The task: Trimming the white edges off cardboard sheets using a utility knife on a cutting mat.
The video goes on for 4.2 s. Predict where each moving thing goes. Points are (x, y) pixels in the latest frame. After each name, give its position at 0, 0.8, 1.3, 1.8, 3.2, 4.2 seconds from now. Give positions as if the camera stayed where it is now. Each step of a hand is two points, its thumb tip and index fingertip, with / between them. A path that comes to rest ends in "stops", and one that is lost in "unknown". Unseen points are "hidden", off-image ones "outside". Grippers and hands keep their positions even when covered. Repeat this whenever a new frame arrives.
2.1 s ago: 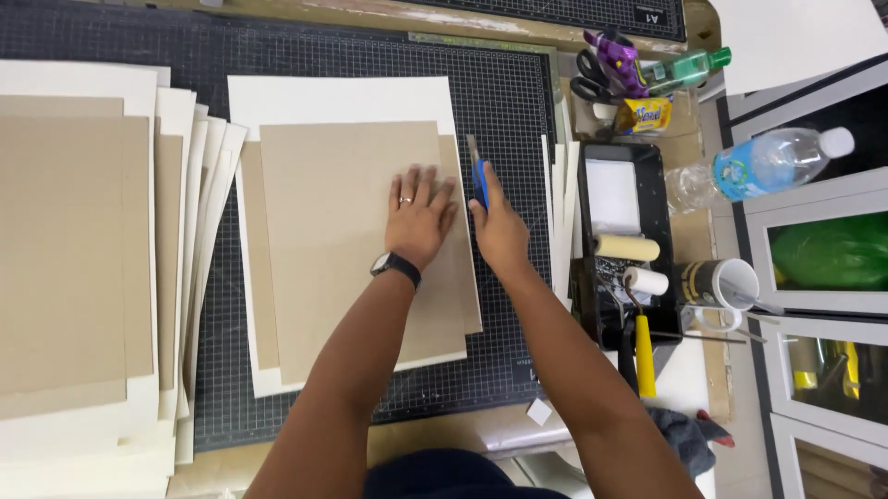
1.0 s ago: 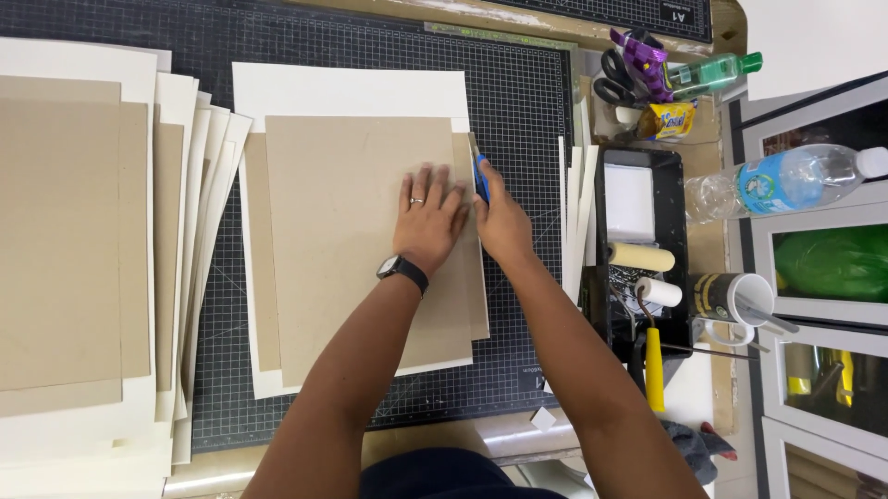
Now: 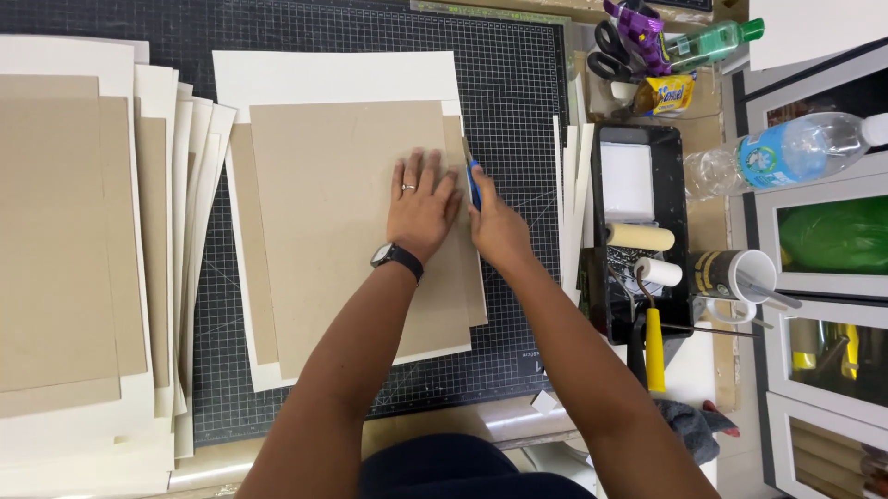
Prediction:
blue utility knife: (472, 179) (483, 261) (486, 265) (489, 243) (486, 269) (490, 297)
left hand: (461, 195)/(454, 173) (461, 194)/(454, 169) (461, 195)/(454, 171) (460, 194)/(454, 170) (461, 194)/(454, 170) (470, 271)/(464, 241)
right hand: (471, 207)/(474, 171) (483, 290)/(488, 254) (486, 293)/(491, 256) (483, 266)/(493, 227) (486, 299)/(490, 260) (489, 327)/(494, 290)

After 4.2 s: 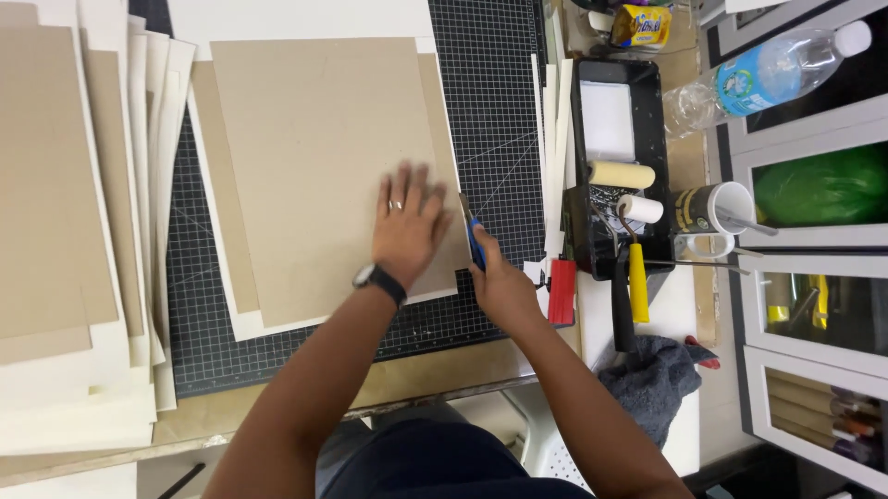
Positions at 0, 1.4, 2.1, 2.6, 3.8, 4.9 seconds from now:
blue utility knife: (475, 238) (489, 307) (498, 319) (479, 233) (505, 137) (451, 127)
left hand: (452, 216)/(445, 186) (456, 242)/(448, 214) stops
right hand: (474, 269)/(478, 231) (486, 337)/(487, 296) (499, 353)/(497, 309) (474, 257)/(482, 219) (490, 159)/(523, 116) (448, 151)/(455, 108)

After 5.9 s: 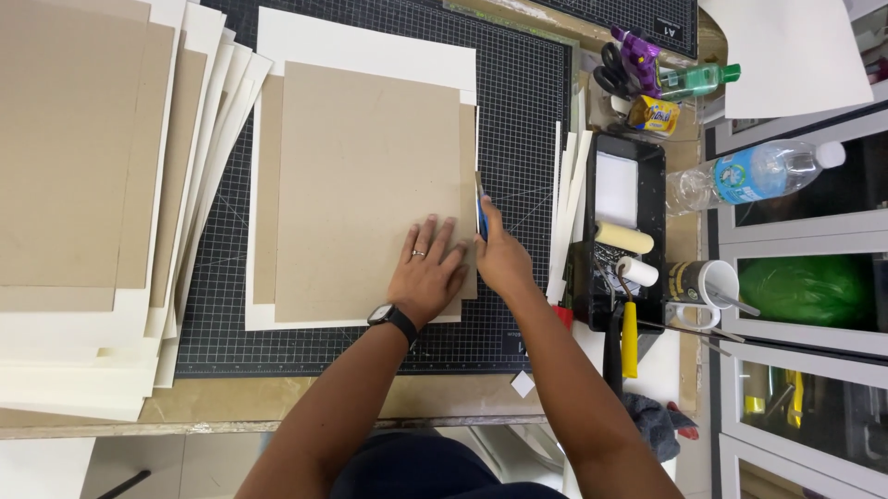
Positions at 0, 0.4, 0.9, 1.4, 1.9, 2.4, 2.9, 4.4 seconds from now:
blue utility knife: (481, 213) (481, 225) (497, 257) (465, 295) (431, 346) (393, 368) (388, 361) (447, 346)
white-edged brown cardboard sheet: (365, 179) (365, 179) (365, 179) (364, 183) (399, 168) (395, 175) (395, 175) (406, 173)
thin white paper strip: (477, 173) (477, 173) (539, 212) (523, 238) stops
left hand: (466, 270)/(464, 244) (467, 271)/(463, 245) (462, 269)/(457, 252) (330, 348)/(315, 320) (372, 312)/(384, 296) (373, 291)/(383, 265) (373, 291)/(384, 265) (371, 199)/(372, 172)
right hand: (479, 238)/(484, 201) (477, 248)/(485, 210) (486, 274)/(505, 236) (451, 316)/(475, 280) (414, 366)/(439, 321) (387, 395)/(393, 351) (385, 391)/(389, 349) (427, 369)/(441, 351)

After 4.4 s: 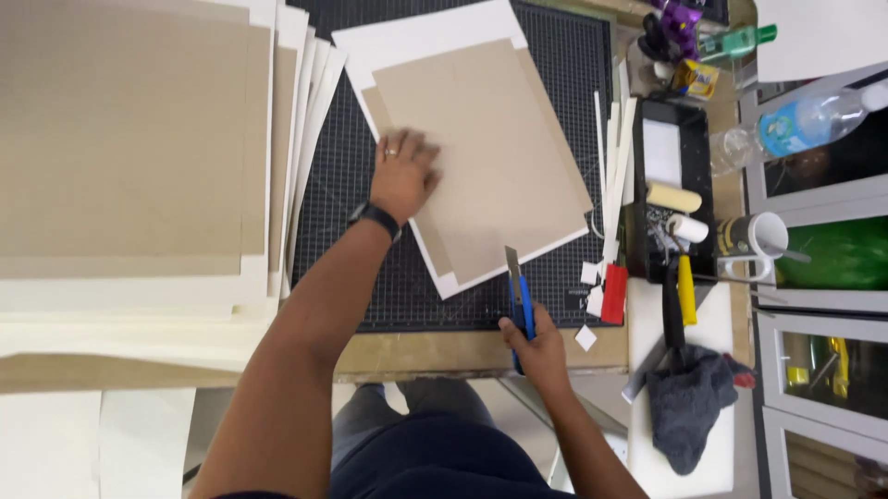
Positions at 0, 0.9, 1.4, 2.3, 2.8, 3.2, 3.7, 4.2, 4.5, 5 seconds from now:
blue utility knife: (520, 301) (592, 227) (599, 185) (586, 287) (588, 283) (589, 311) (600, 301) (592, 285) stops
white-edged brown cardboard sheet: (469, 148) (472, 168) (452, 178) stops
small white paper square: (447, 286) (550, 303) (579, 249) stops
left hand: (437, 175)/(436, 151) (405, 167)/(387, 140) (413, 249)/(396, 218) (559, 258)/(558, 239) (559, 258)/(556, 240) (558, 258)/(556, 239) (560, 258)/(558, 239) stops
right hand: (505, 322)/(514, 307) (570, 236)/(580, 238) (577, 199)/(594, 193) (578, 305)/(587, 273) (585, 305)/(589, 275) (585, 332)/(590, 299) (596, 320)/(601, 286) (586, 304)/(592, 271) (588, 302)/(591, 271) (594, 306)/(591, 274)

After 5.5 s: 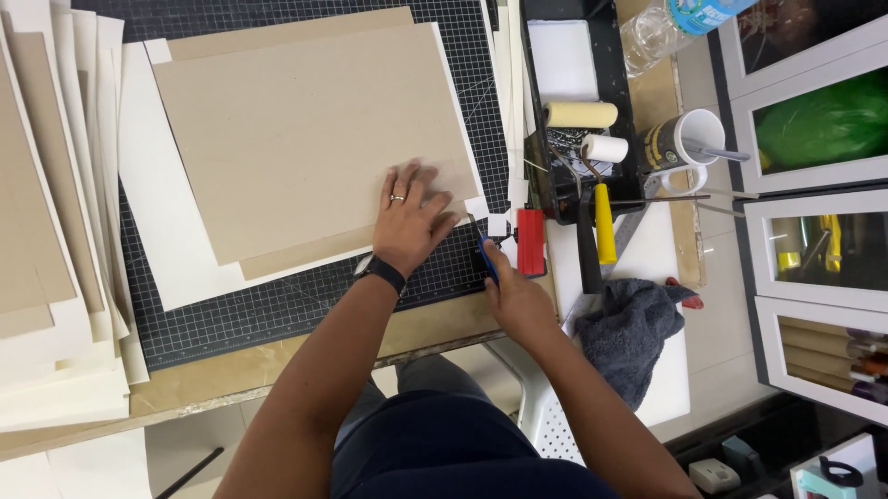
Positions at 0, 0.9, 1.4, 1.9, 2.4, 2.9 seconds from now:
blue utility knife: (486, 255) (518, 242) (477, 143) (449, 54) (448, 57) (456, 96)
small white paper square: (477, 208) (500, 228) stops
left hand: (460, 216)/(448, 197) (449, 197)/(445, 180) (434, 110)/(424, 80) stops
right hand: (491, 283)/(488, 244) (511, 267)/(523, 228) (471, 161)/(479, 121) (448, 77)/(454, 33) (449, 80)/(449, 38) (462, 122)/(460, 82)

